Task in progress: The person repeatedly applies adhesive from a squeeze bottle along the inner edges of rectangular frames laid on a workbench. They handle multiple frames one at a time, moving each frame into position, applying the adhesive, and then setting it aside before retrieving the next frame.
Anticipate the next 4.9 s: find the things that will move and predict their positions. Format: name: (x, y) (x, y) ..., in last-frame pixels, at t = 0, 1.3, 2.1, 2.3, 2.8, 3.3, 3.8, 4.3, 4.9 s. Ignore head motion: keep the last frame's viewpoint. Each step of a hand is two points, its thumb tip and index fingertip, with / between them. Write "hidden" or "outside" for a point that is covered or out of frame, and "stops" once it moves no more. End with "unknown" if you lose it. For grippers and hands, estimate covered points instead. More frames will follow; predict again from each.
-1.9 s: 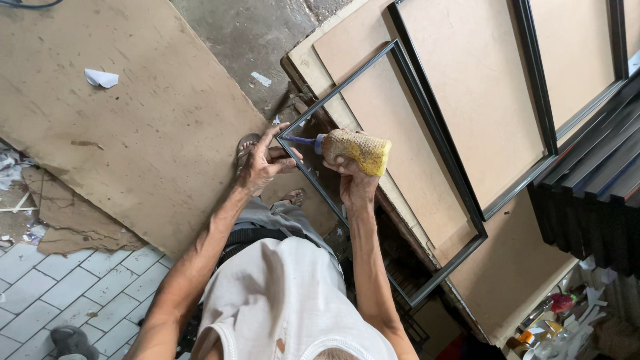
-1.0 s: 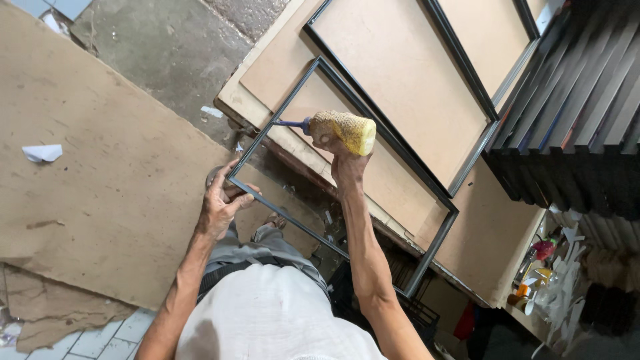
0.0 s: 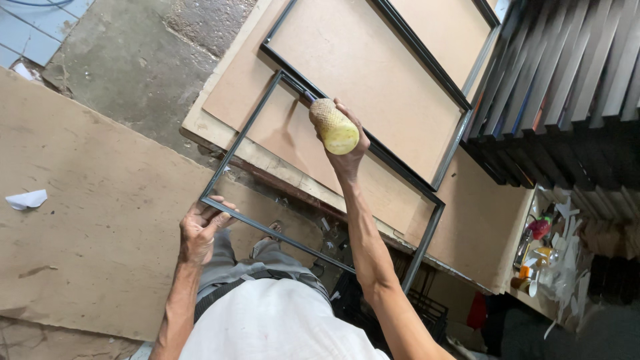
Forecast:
glue squeeze bottle with purple nozzle: (334, 127) (449, 226) (414, 320) (409, 282) (274, 186) (308, 209) (408, 265) (436, 261) (432, 268)
black rectangular frame: (328, 188) (302, 183) (305, 181) (301, 179) (324, 190) (331, 179) (323, 182) (324, 176) (303, 151)
black rectangular frame: (368, 70) (368, 70) (368, 70) (368, 70) (368, 70) (368, 70) (368, 70) (368, 70) (382, 61)
black rectangular frame: (440, 28) (440, 28) (440, 28) (440, 28) (440, 28) (440, 28) (440, 28) (440, 28) outside
left hand: (226, 214)/(221, 199) (211, 210)/(206, 205) (203, 216)/(196, 210) (209, 213)/(203, 204) (210, 201)/(231, 199) (216, 206)/(232, 204) (225, 200)/(219, 192) (224, 182)/(219, 175) (193, 153)/(188, 148)
right hand: (314, 130)/(339, 104) (438, 221)/(460, 213) (405, 319)/(418, 298) (400, 296)/(409, 271) (264, 205)/(273, 172) (298, 223)/(301, 198) (405, 272)/(405, 266) (440, 268)/(435, 252) (434, 275)/(431, 256)

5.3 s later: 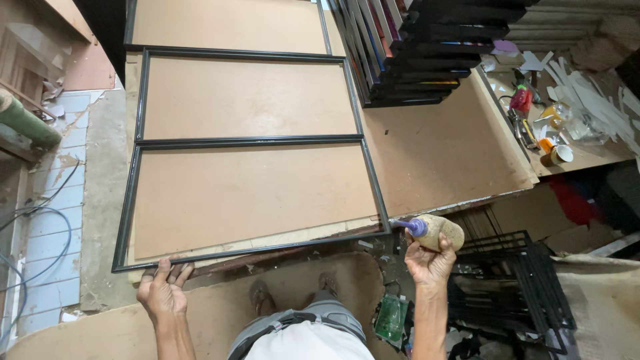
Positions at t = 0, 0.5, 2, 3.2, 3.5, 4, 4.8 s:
glue squeeze bottle with purple nozzle: (436, 232) (441, 230) (445, 239) (443, 231) (444, 234) (442, 235) (453, 251)
black rectangular frame: (252, 198) (256, 191) (255, 191) (256, 190) (256, 190) (255, 191) (251, 156)
black rectangular frame: (248, 95) (246, 90) (246, 91) (246, 91) (246, 91) (246, 91) (242, 65)
left hand: (163, 259)/(162, 259) (175, 252)/(175, 252) (262, 256)/(259, 242) (258, 250)/(256, 237) (256, 250)/(256, 238) (257, 252)/(256, 239) (266, 209)/(255, 203)
right hand: (441, 238)/(434, 225) (446, 234)/(436, 219) (456, 244)/(440, 228) (454, 234)/(433, 218) (454, 238)/(434, 221) (452, 239)/(433, 222) (464, 255)/(443, 238)

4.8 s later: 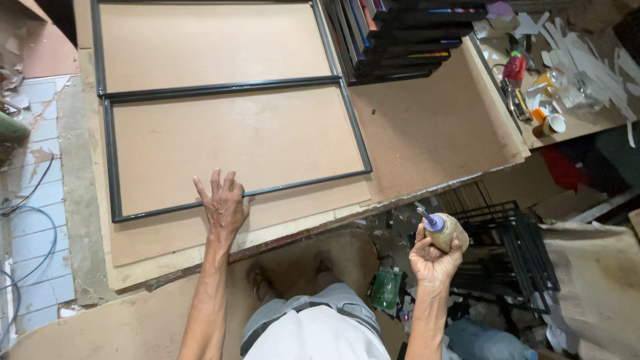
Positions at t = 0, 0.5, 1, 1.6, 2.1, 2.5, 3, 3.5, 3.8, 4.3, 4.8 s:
glue squeeze bottle with purple nozzle: (444, 231) (464, 291) outside outside outside outside outside (514, 269) (475, 248) (453, 220) (337, 222)
black rectangular frame: (232, 143) (261, 142) hidden hidden hidden hidden hidden (232, 132) stops
black rectangular frame: (212, 42) (225, 57) stops
black rectangular frame: hidden hidden hidden (495, 271) (497, 267) (493, 273) (472, 297) (362, 249) (312, 246) (282, 226) (287, 232)
left hand: (252, 199)/(240, 193) (297, 210)/(287, 199) (461, 273)/(473, 266) (478, 255)/(490, 251) (477, 250)/(483, 245) (487, 255)/(490, 249) (443, 267)/(449, 263) (265, 252)/(267, 263) (208, 269)/(217, 281) (162, 293)/(176, 292) (204, 327)/(180, 305)
right hand: (456, 234)/(434, 218) (480, 303)/(467, 285) outside outside outside outside outside/(557, 356) (530, 278)/(513, 256) (487, 257)/(469, 234) (463, 223)/(447, 207) (336, 233)/(328, 220)

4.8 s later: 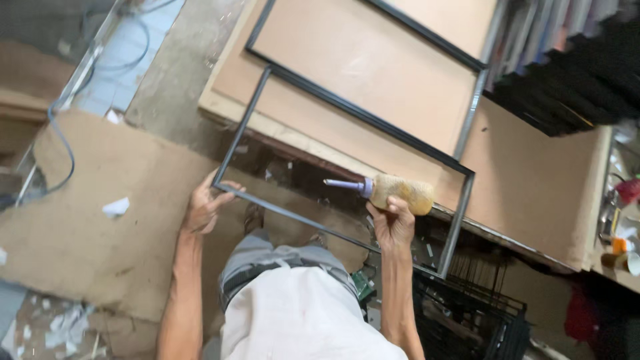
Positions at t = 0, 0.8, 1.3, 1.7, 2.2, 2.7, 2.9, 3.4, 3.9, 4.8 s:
glue squeeze bottle with purple nozzle: (398, 194) (290, 166) (302, 143) (324, 81) (337, 114) (497, 190) (515, 197) (455, 269) (433, 246) (306, 191)
black rectangular frame: (345, 175) (336, 171) (338, 173) (339, 171) (341, 174) (325, 175) (321, 177) (318, 175) (323, 172) (341, 172)
left hand: (233, 196)/(225, 166) (248, 202)/(233, 172) (248, 206)/(235, 177) (245, 206)/(233, 179) (236, 208)/(232, 190) (210, 206)/(207, 195) (208, 203)/(204, 195) (205, 208)/(197, 199) (216, 202)/(205, 192) (207, 196)/(224, 194)
right hand: (391, 201)/(391, 188) (283, 179)/(286, 156) (295, 156)/(301, 128) (313, 90)/(320, 74) (321, 119)/(339, 91) (478, 185)/(500, 180) (496, 187)/(517, 185) (445, 267)/(466, 251) (419, 260)/(428, 238) (295, 208)/(304, 186)

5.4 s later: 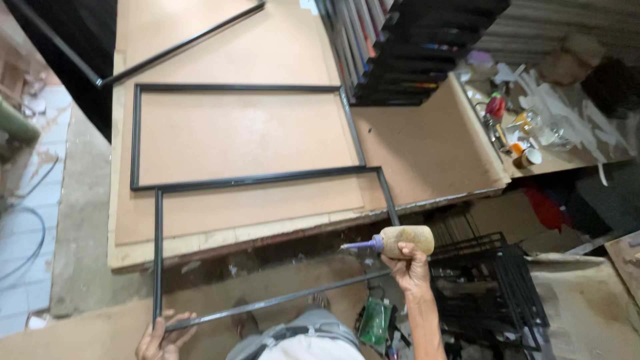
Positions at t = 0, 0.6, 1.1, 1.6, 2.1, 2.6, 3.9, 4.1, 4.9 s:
glue squeeze bottle with purple nozzle: (404, 241) (400, 225) (404, 235) (409, 238) (405, 248) (381, 259) (445, 320) (442, 321) (436, 309)
black rectangular frame: (275, 238) (250, 226) (228, 216) (216, 195) (229, 174) (228, 176) hidden hidden hidden
right hand: (404, 249)/(403, 244) (400, 234)/(401, 231) (405, 243)/(405, 240) (407, 245)/(407, 241) (406, 252)/(403, 247) (396, 265)/(370, 249) (484, 323)/(505, 316) (482, 322)/(506, 315) (487, 323)/(504, 315)

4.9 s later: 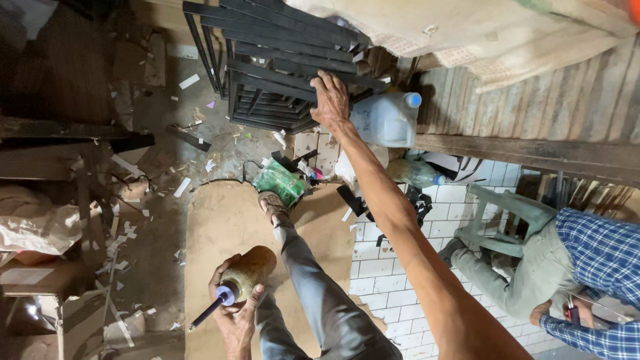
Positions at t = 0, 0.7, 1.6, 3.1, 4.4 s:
glue squeeze bottle with purple nozzle: (245, 275) (240, 264) (231, 264) (306, 203) (383, 180)
black rectangular frame: hidden hidden hidden (278, 86) (249, 220)
left hand: (263, 286)/(229, 263) (256, 273)/(224, 254) (248, 270)/(215, 252) (305, 228)/(286, 172) (211, 249)/(200, 239)
right hand: (310, 107)/(311, 76) (308, 104)/(312, 60) (273, 88)/(289, 43) (316, 189)/(292, 196) (404, 182)/(370, 166)

